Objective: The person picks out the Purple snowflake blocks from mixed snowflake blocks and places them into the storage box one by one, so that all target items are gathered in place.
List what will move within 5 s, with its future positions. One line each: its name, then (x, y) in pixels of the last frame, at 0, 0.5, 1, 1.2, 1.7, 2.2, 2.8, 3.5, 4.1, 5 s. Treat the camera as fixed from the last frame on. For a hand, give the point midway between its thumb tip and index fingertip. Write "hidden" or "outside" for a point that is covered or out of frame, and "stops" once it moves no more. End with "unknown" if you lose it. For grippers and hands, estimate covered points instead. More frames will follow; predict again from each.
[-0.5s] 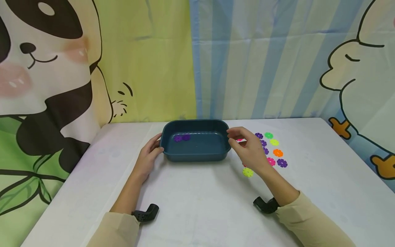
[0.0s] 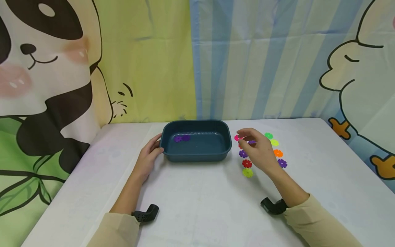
right hand: (237, 137) (250, 139) (261, 141) (263, 142) (276, 143) (279, 146) (283, 154) (282, 161) stops

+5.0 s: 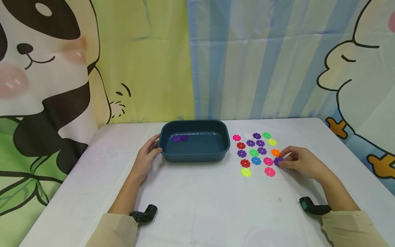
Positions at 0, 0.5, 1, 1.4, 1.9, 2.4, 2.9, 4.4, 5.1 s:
purple snowflake block: (278, 161) (281, 156) (287, 145) (282, 143) (277, 140) (268, 136) (259, 134) (239, 127) (226, 125)
right hand: (278, 162) (281, 154) (287, 144) (284, 142) (277, 138) (270, 134) (262, 133) (241, 125) (228, 123)

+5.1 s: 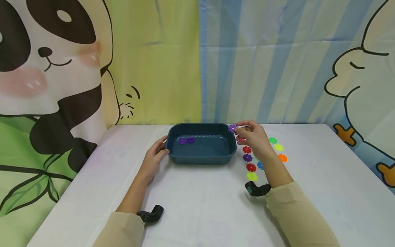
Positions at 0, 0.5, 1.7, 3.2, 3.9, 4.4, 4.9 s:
purple snowflake block: (233, 128) (225, 129) (204, 130) (201, 139) stops
right hand: (235, 126) (227, 127) (206, 128) (202, 139) (201, 138) (200, 135) (200, 133)

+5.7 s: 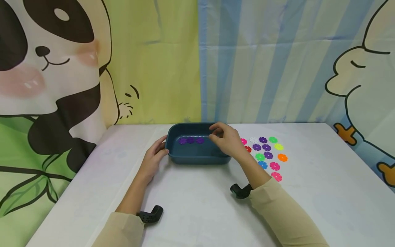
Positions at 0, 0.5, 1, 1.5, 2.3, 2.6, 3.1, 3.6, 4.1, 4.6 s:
right hand: (208, 133) (211, 137) (215, 137) (224, 134) (237, 135) (245, 137) (247, 149) (247, 156) (247, 159) (247, 160)

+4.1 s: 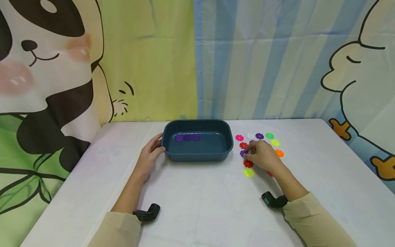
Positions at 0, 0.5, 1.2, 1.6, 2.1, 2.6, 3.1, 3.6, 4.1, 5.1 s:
purple snowflake block: (244, 154) (244, 154) (242, 153) (242, 153) (243, 153) (243, 140) (244, 134) (239, 132) (231, 130) (215, 129)
right hand: (244, 155) (244, 156) (242, 155) (241, 154) (243, 152) (245, 139) (246, 132) (241, 130) (234, 129) (217, 127)

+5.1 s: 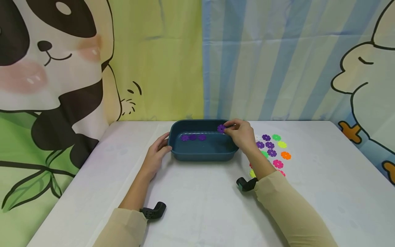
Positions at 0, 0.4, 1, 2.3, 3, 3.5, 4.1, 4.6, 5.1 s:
purple snowflake block: (222, 129) (217, 132) (218, 137) stops
right hand: (223, 128) (218, 130) (218, 133) (216, 128) (227, 123) (241, 124) (249, 128) (258, 131) (267, 132)

